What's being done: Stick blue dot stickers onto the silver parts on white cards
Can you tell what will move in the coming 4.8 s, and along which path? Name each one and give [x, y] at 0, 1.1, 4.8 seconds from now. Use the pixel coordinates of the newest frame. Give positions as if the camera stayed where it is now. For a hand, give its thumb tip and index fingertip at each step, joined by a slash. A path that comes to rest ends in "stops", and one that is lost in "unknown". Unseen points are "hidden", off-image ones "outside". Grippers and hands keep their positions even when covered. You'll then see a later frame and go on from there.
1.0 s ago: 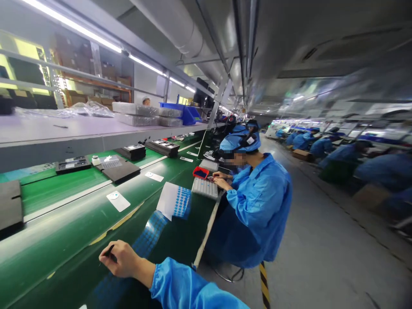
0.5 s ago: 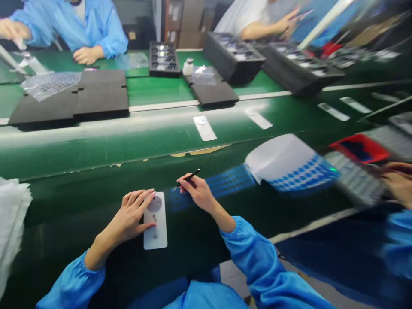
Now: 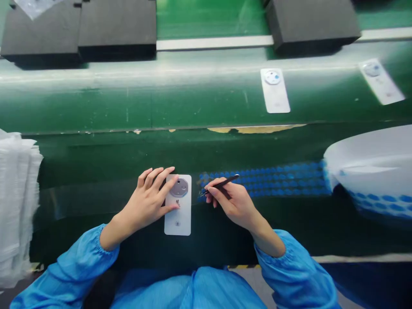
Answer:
black tweezers: [220, 185] [203, 168] [213, 167]
right hand: [209, 189]/[206, 191] [189, 172]/[192, 177] [200, 173]/[194, 174]

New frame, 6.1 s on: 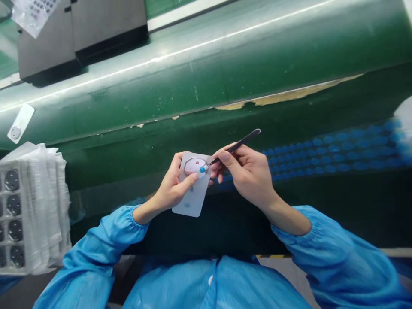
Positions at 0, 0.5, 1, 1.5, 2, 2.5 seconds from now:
black tweezers: [234, 148] [236, 150] [232, 154] [273, 150] [255, 167] [246, 169]
blue dot sticker: [202, 170] [202, 171] [198, 162] [200, 169] stops
left hand: [203, 174]/[193, 160] [204, 172]/[192, 160] [197, 170]/[185, 148] [198, 174]/[189, 153] [197, 177]/[188, 157] [199, 179]/[189, 157]
right hand: [218, 152]/[214, 159] [216, 156]/[213, 161] [219, 158]/[214, 151] [255, 147]/[236, 144] [229, 170]/[228, 166] [223, 170]/[221, 168]

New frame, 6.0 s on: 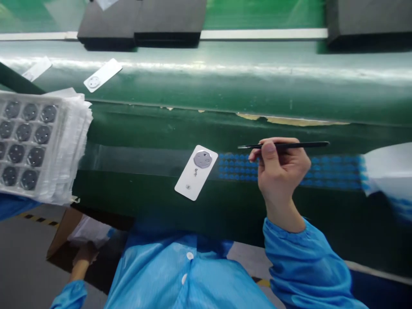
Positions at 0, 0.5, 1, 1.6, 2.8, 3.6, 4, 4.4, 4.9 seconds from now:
black tweezers: [285, 145] [269, 146] [257, 146] [248, 138] [230, 141] [229, 142] [228, 141] [229, 141] [232, 155]

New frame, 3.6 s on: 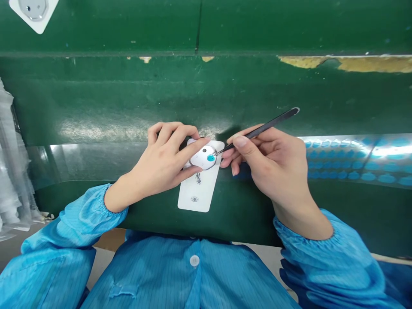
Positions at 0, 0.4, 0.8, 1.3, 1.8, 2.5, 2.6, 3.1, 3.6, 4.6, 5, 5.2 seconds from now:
black tweezers: [256, 133] [255, 132] [256, 132] [259, 159] [230, 151] [223, 164] [221, 165] [201, 183] [193, 183] outside [350, 125] [290, 134]
white card with silver disc: [200, 175] [201, 175] [200, 175] [198, 177] [202, 185] [188, 174] [187, 172] [159, 167] [145, 171] outside stops
white card with silver disc: [37, 6] [37, 6] [37, 6] [37, 6] [37, 6] [37, 6] [37, 6] [37, 6] [37, 6] [135, 4] [171, 100] [187, 163]
blue dot sticker: [210, 158] [210, 158] [210, 158] [207, 157] [204, 152] [199, 143] [198, 145] hidden hidden hidden hidden hidden
left hand: [198, 164]/[208, 142] [199, 165]/[206, 142] [199, 165]/[206, 142] [196, 167]/[204, 138] [209, 179]/[191, 143] [198, 160]/[186, 140] [199, 159]/[191, 144] [163, 139]/[157, 123] [150, 137]/[144, 119] [128, 23]/outside [168, 5]/outside [208, 155]/[213, 140]
right hand: [231, 136]/[229, 143] [230, 136]/[229, 143] [229, 136]/[228, 143] [228, 160]/[223, 157] [207, 166]/[204, 158] [197, 171]/[197, 163] [195, 173]/[195, 166] [181, 182]/[174, 166] [177, 185]/[169, 171] outside [335, 127]/[288, 126] [271, 141]/[252, 140]

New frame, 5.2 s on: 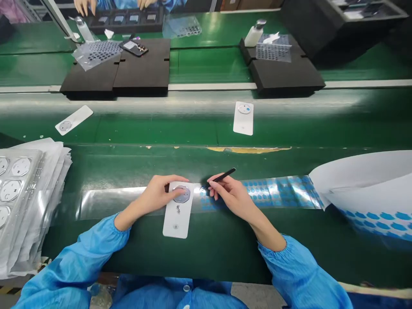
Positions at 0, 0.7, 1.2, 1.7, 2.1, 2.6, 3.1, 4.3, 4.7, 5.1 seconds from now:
black tweezers: [219, 179] [212, 180] [203, 180] [204, 180] [203, 180] [203, 180] [204, 181] [188, 183] [183, 195] [181, 199]
white card with silver disc: [178, 209] [181, 211] [181, 209] [182, 208] [182, 207] [182, 207] [182, 209] [172, 202] [163, 196] [160, 196]
left hand: [184, 191]/[187, 184] [181, 211]/[182, 187] [183, 211]/[184, 186] [183, 208]/[184, 187] [183, 208]/[184, 187] [183, 208]/[184, 188] [181, 208]/[185, 184] [177, 193]/[170, 170] [168, 179]/[169, 174] [165, 179]/[164, 172]
right hand: [210, 182]/[207, 184] [203, 181]/[203, 185] [193, 182]/[195, 186] [194, 182]/[195, 185] [193, 182]/[195, 185] [193, 182]/[195, 186] [193, 185]/[194, 187] [178, 190]/[180, 189] [171, 199]/[172, 196] [170, 202]/[170, 198]

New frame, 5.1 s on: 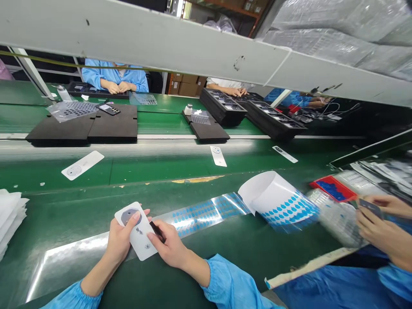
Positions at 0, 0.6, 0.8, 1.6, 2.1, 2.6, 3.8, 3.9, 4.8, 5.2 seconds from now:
black tweezers: [157, 232] [154, 235] [155, 232] [159, 240] [158, 239] [158, 239] [157, 240] [158, 239] [201, 158] [192, 184]
white card with silver disc: [138, 231] [138, 231] [138, 231] [137, 230] [134, 227] [134, 228] [133, 229] [134, 227] [186, 152] [191, 155]
white card with silver disc: [83, 165] [83, 165] [83, 165] [83, 165] [83, 165] [83, 165] [83, 165] [83, 165] [123, 161] [127, 161]
left hand: [142, 212]/[140, 208] [140, 213]/[138, 211] [140, 213]/[140, 210] [140, 213]/[138, 210] [135, 209]/[133, 208] [132, 209]/[132, 207] [134, 208]/[133, 207] [134, 207]/[134, 206] [129, 170]/[114, 160] [128, 168]/[120, 157]
right hand: [148, 236]/[148, 233] [148, 240]/[146, 234] [148, 239]/[148, 232] [148, 240]/[154, 244] [149, 237]/[154, 243] [149, 237]/[155, 243] [147, 239]/[153, 244] [148, 238]/[154, 243] [194, 158]/[195, 163] [192, 184]/[187, 186]

